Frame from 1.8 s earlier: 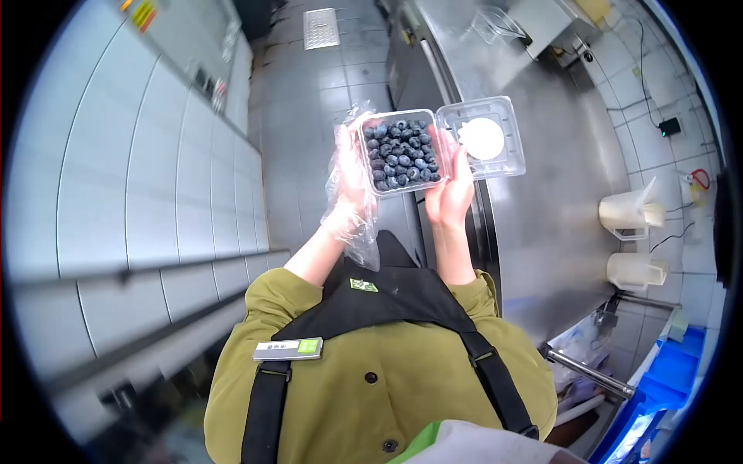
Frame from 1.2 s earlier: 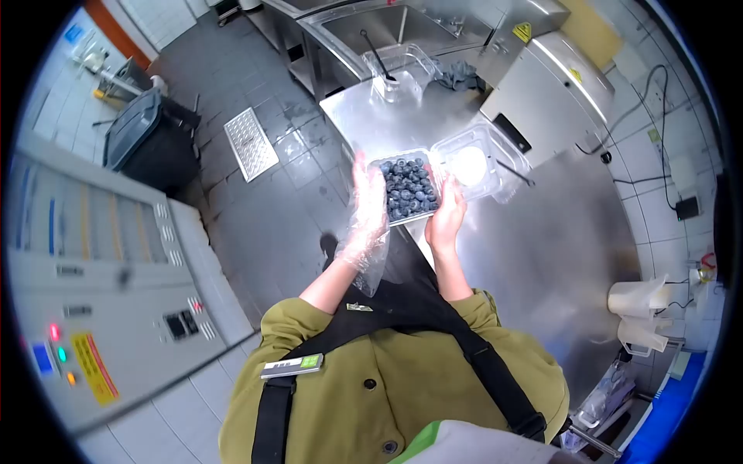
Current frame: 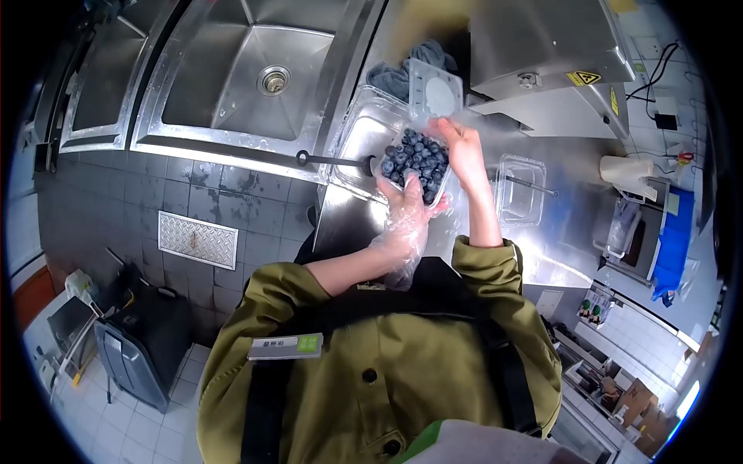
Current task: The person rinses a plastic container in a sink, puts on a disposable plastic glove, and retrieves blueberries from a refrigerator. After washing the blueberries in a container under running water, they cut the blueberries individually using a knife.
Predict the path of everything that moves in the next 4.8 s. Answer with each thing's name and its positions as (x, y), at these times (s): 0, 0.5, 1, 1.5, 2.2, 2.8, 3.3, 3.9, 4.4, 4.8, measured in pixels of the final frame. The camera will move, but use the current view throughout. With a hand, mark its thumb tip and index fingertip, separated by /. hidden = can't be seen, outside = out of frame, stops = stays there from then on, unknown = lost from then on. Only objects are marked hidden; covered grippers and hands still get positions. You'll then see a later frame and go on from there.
clear blueberry clamshell box with green label: (416, 164) (413, 161) (416, 162) (417, 161) (416, 159) (426, 160) (471, 204) (498, 300) (526, 327) (532, 324)
left hand: (413, 175)/(381, 167) (405, 171)/(382, 175) (412, 172)/(388, 174) (417, 173)/(398, 162) (418, 175)/(407, 164) (420, 174)/(396, 152) (455, 211)/(448, 169) (505, 285)/(505, 279) (530, 289)/(528, 288) (514, 292)/(514, 287)
right hand: (440, 122)/(429, 125) (438, 120)/(431, 124) (445, 123)/(437, 131) (450, 126)/(443, 137) (454, 130)/(449, 133) (470, 146)/(459, 140) (450, 254)/(494, 200) (520, 283)/(519, 280) (535, 332)/(535, 331) (534, 332)/(532, 329)

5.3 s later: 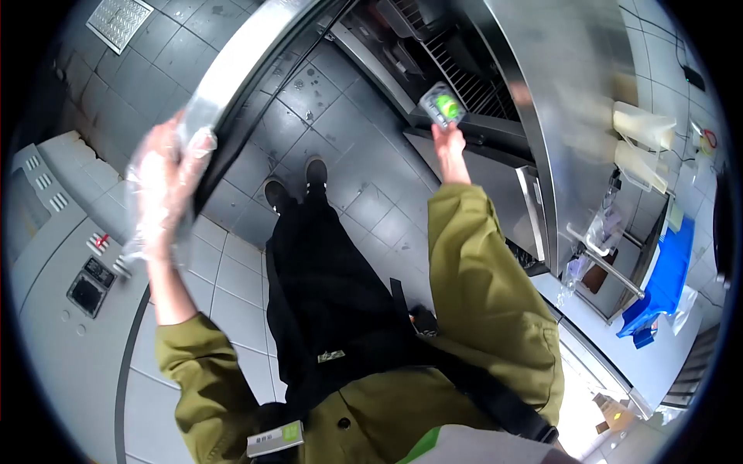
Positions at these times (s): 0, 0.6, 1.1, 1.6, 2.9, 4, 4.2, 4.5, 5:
stainless steel refrigerator door: (238, 87) (299, 40) (411, 53) hidden hidden hidden hidden hidden hidden
left hand: (203, 137)/(183, 114) (255, 141)/(217, 127) (396, 194)/(387, 166) unknown
right hand: (453, 124)/(448, 121) (499, 65)/(498, 65) (552, 102)/(519, 79) unknown

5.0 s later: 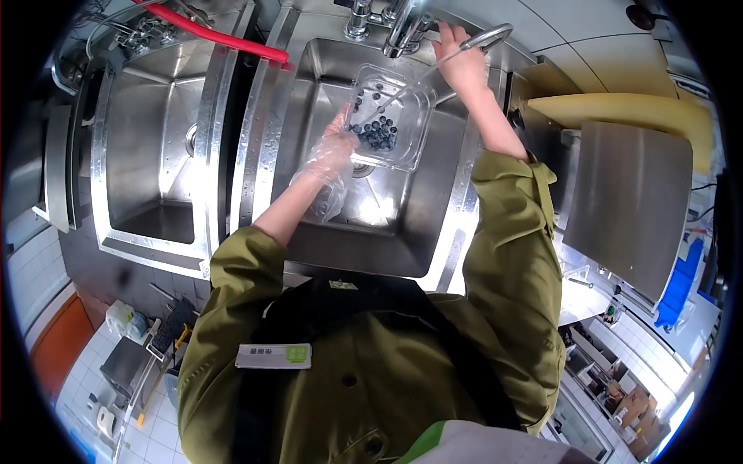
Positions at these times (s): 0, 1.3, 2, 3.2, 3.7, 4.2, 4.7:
clear square plastic container: (388, 118) (374, 116) (368, 142) (388, 166) (405, 177) (406, 174) (415, 172)
thin gooseneck faucet: (488, 36) (482, 33) (481, 31) (477, 56) stops
left hand: (351, 141)/(347, 106) (334, 137)/(331, 108) (335, 153)/(329, 125) (400, 179)/(382, 150) (416, 174)/(419, 157) (428, 183)/(420, 169) (414, 159)/(421, 143)
right hand: (439, 42)/(445, 23) (446, 29)/(446, 25) (458, 55)/(469, 60) (417, 187)/(409, 185) (428, 199)/(422, 188) (429, 199)/(425, 187) (438, 196)/(435, 184)

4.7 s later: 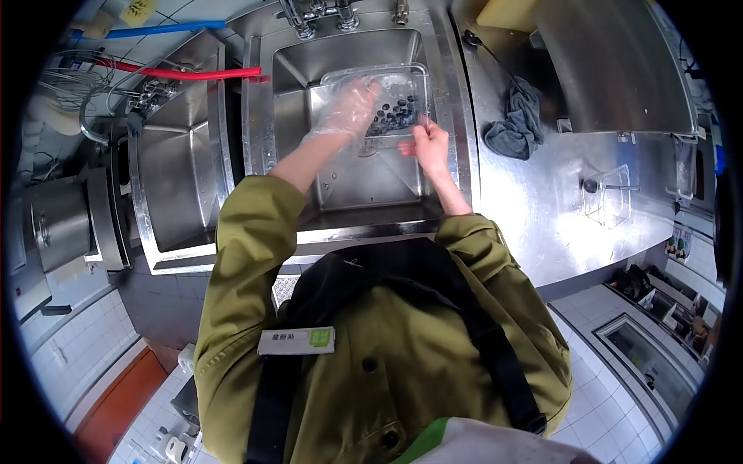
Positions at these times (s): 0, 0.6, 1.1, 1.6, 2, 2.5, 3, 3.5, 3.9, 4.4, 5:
clear square plastic container: (377, 108) (377, 106) (385, 100) (382, 101) (382, 103) (389, 101) (399, 64) (391, 76) (421, 101) (409, 77) (491, 154)
left hand: (373, 98)/(378, 86) (410, 96)/(399, 95) (398, 107)/(404, 91) (371, 85)/(363, 88) (390, 81)/(396, 84) (416, 78)/(422, 72) (407, 62)/(426, 53) (394, 58)/(413, 63) (472, 102)/(470, 102) (477, 79)/(506, 79) (519, 190)/(514, 184)
right hand: (415, 127)/(413, 120) (410, 130)/(404, 123) (417, 124)/(413, 112) (414, 126)/(411, 113) (417, 130)/(419, 114) (422, 128)/(435, 103) (417, 116)/(419, 78) (407, 133)/(396, 98) (455, 145)/(471, 125) (457, 167)/(471, 141) (512, 214)/(517, 203)

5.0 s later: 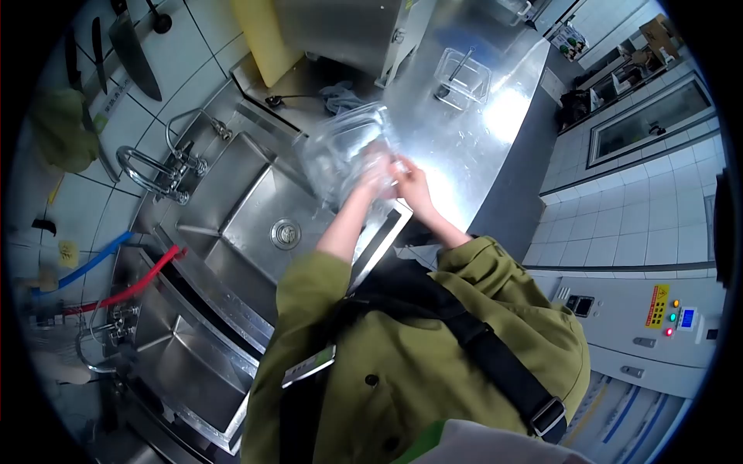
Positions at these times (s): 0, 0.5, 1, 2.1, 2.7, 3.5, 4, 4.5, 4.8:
clear square plastic container: (347, 153) (411, 141) stops
small black-handled knife: (100, 58) (100, 58) (100, 58) (297, 165) (485, 123) (437, 133) (435, 135) (438, 136) (450, 136)
left hand: (387, 151)/(384, 152) (430, 125)/(422, 135) (280, 156)/(283, 161) (255, 203)/(267, 189) (413, 149)/(411, 146) (429, 133)/(424, 127) (423, 130)/(417, 124) (436, 128)/(430, 122) (436, 132)/(432, 126)
right hand: (389, 168)/(389, 159) (458, 138)/(457, 150) (315, 42)/(306, 38) (285, 171)/(284, 155) (481, 140)/(475, 142) (464, 138)/(455, 130) (461, 138)/(452, 126) (467, 137)/(458, 123) (479, 133)/(467, 121)

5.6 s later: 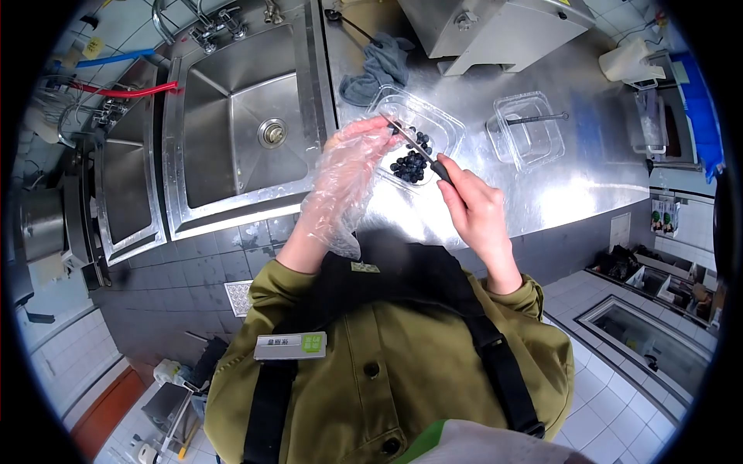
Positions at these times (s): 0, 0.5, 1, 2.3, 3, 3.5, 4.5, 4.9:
small black-handled knife: (426, 157) (399, 155) (434, 169) (450, 165) (448, 169) (463, 166) (413, 150) (409, 149)
single blueberry: hidden hidden hidden (430, 143) (436, 159) (423, 132) (395, 128) (395, 124)
left hand: (379, 132)/(382, 121) (378, 137)/(382, 123) (384, 145)/(390, 131) (417, 140)/(424, 132) (428, 158)/(433, 149) (404, 136)/(414, 121) (381, 133)/(388, 120) (387, 133)/(386, 119)
right hand: (442, 184)/(443, 155) (412, 177)/(413, 153) (451, 194)/(444, 176) (464, 192)/(464, 169) (468, 198)/(468, 173) (476, 195)/(481, 166) (421, 172)/(427, 144) (409, 169)/(417, 145)

